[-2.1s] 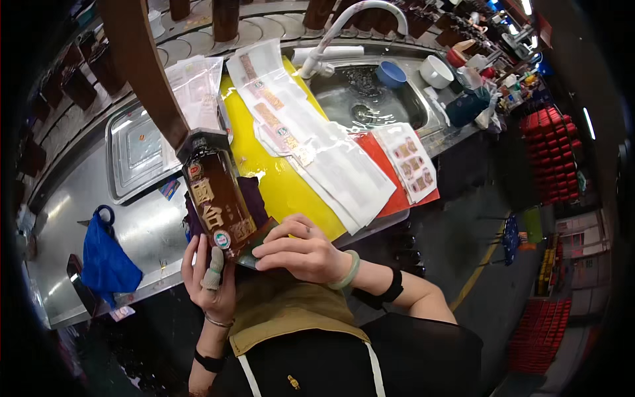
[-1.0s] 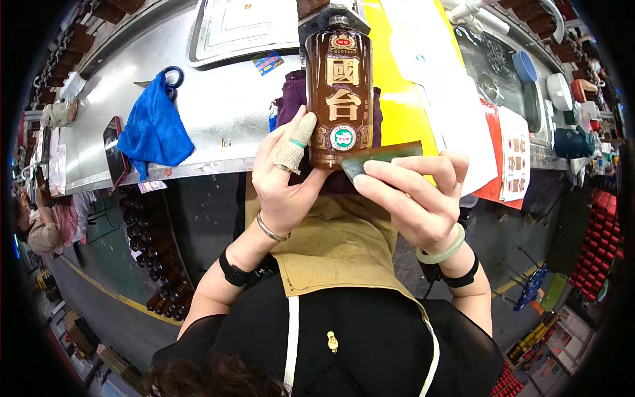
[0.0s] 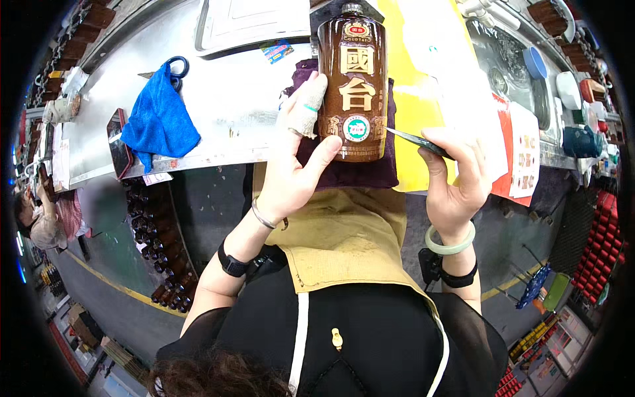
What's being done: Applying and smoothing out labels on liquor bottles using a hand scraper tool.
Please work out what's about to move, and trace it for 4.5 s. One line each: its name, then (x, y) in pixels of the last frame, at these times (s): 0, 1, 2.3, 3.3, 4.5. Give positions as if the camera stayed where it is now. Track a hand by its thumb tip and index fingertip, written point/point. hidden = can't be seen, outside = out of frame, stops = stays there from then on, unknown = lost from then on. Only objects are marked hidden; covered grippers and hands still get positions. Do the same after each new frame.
dark green scraper card: (421, 143) (405, 126) (366, 46) (325, 172) (380, 123)
left hand: (334, 142)/(319, 90) (331, 155)/(319, 89) (352, 154)/(306, 80) (331, 159)/(323, 97) (353, 152)/(350, 91)
right hand: (420, 147)/(427, 134) (414, 152)/(404, 134) (386, 83)/(375, 69) (357, 145)/(330, 136) (395, 134)/(392, 110)

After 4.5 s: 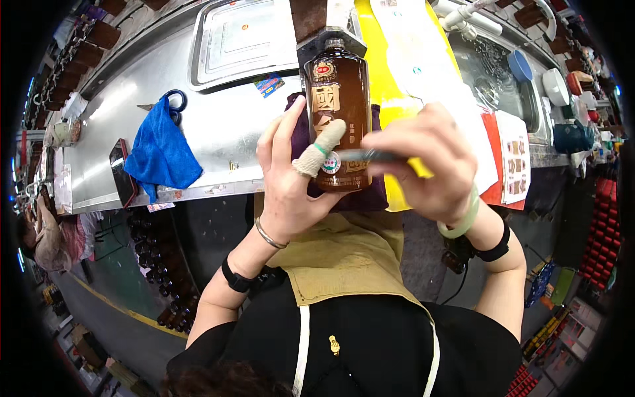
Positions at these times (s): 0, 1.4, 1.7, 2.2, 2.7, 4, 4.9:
dark green scraper card: (365, 156) (341, 224) (431, 157) (437, 152) (402, 149) (388, 163) (414, 180)
left hand: (346, 179)/(339, 124) (319, 180)/(331, 141) (333, 177)/(359, 154) (318, 180)/(332, 151) (329, 181)/(339, 140) (323, 179)/(311, 135) (332, 177)/(311, 122)
right hand: (380, 164)/(375, 145) (371, 212)/(359, 199) (420, 163)/(438, 145) (437, 157)/(450, 141) (405, 162)/(406, 148) (357, 172)/(371, 154) (408, 148)/(407, 139)

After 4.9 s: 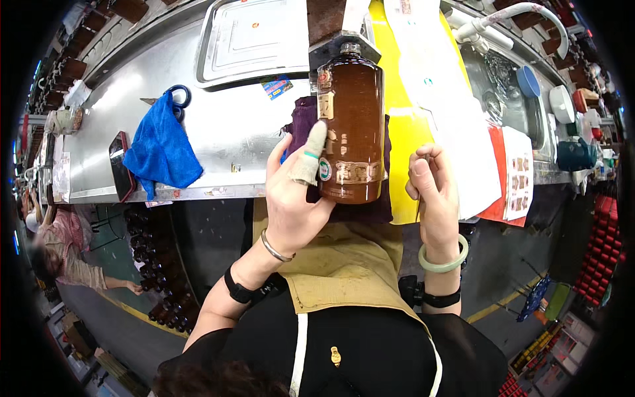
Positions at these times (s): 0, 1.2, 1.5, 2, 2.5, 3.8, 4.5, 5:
dark green scraper card: (420, 194) (416, 179) (403, 174) (369, 93) (337, 227) (433, 169) (426, 170) (432, 161)
left hand: (336, 186)/(318, 129) (370, 183)/(320, 111) (348, 164)/(318, 108) (357, 208)/(312, 119) (344, 188)/(315, 120) (338, 187)/(319, 119) (334, 184)/(321, 119) (334, 175)/(310, 116)
right hand: (415, 161)/(415, 152) (422, 183)/(430, 177) (411, 181)/(416, 171) (385, 126)/(369, 106) (367, 223)/(347, 214) (446, 168)/(455, 145) (438, 168)/(446, 146) (441, 157)/(451, 135)

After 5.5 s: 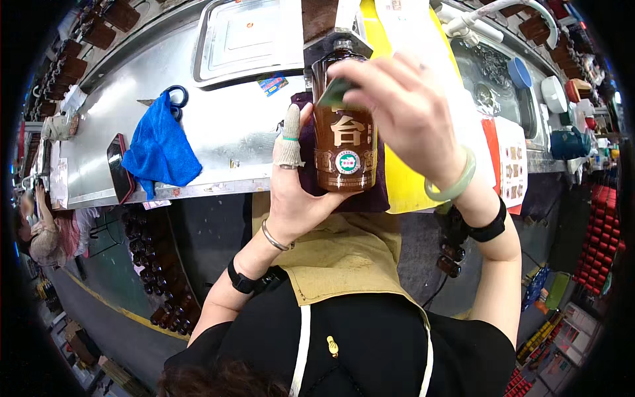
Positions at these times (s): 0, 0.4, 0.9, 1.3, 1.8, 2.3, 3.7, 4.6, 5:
dark green scraper card: (334, 92) (398, 73) (406, 166) (389, 188) (389, 183) (394, 171) (372, 163) (393, 162) (394, 163)
left hand: (353, 179)/(307, 108) (338, 177)/(308, 109) (341, 185)/(310, 112) (360, 172)/(317, 107) (373, 179)/(323, 107) (355, 203)/(309, 134) (288, 161)/(291, 131) (337, 153)/(312, 104) (342, 157)/(313, 103)
right hand: (364, 107)/(349, 88) (397, 89)/(398, 68) (414, 153)/(413, 134) (397, 175)/(397, 163) (394, 175)/(395, 161) (371, 167)/(392, 154) (372, 177)/(329, 156) (363, 154)/(374, 125) (361, 157)/(373, 125)

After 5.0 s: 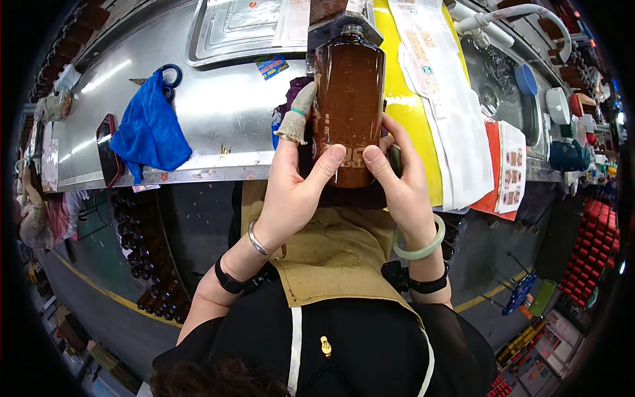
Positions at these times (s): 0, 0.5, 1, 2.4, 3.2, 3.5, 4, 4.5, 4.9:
dark green scraper card: (394, 159) (394, 158) (397, 161) (399, 162) (395, 160) (395, 157) (391, 164) (376, 168) (385, 172)
left hand: (340, 149)/(312, 90) (338, 147)/(309, 90) (341, 191)/(336, 146) (342, 172)/(310, 108) (352, 154)/(312, 91) (355, 180)/(317, 97) (327, 183)/(310, 108) (324, 169)/(310, 100) (324, 177)/(349, 147)
right hand: (360, 150)/(374, 116) (362, 149)/(372, 117) (371, 147)/(374, 124) (414, 151)/(414, 132) (405, 151)/(406, 131) (399, 147)/(402, 134) (403, 151)/(406, 138) (390, 150)/(394, 140) (395, 158)/(397, 150)

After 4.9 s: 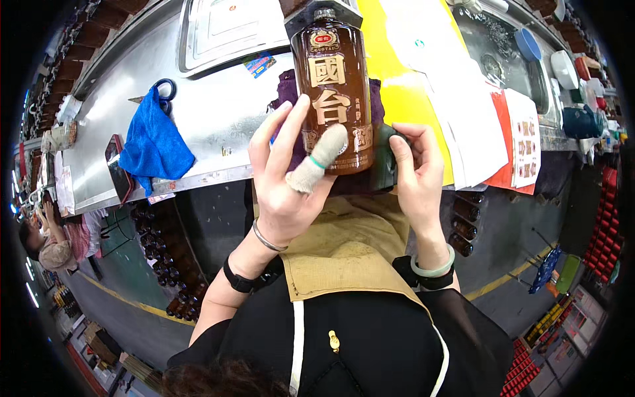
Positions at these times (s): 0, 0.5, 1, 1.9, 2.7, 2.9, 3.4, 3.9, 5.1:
dark green scraper card: (386, 155) (401, 151) (356, 180) (347, 182) hidden hidden hidden (384, 34) (386, 70)
clear label decal with small gold text: hidden hidden hidden hidden hidden hidden (389, 32) (338, 81) (335, 89)
left hand: (322, 167)/(340, 134) (312, 166)/(307, 132) (309, 163)/(305, 123) (333, 159)/(303, 109) (334, 167)/(319, 120) (335, 163)/(302, 107) (341, 156)/(288, 90) (335, 114)/(293, 69) (343, 126)/(298, 70)
right hand: (395, 139)/(396, 131) (404, 138)/(401, 121) (378, 184)/(371, 174) (372, 174)/(367, 159) outside outside (423, 20)/(419, 9) (344, 45)/(345, 35) (328, 51)/(345, 28)

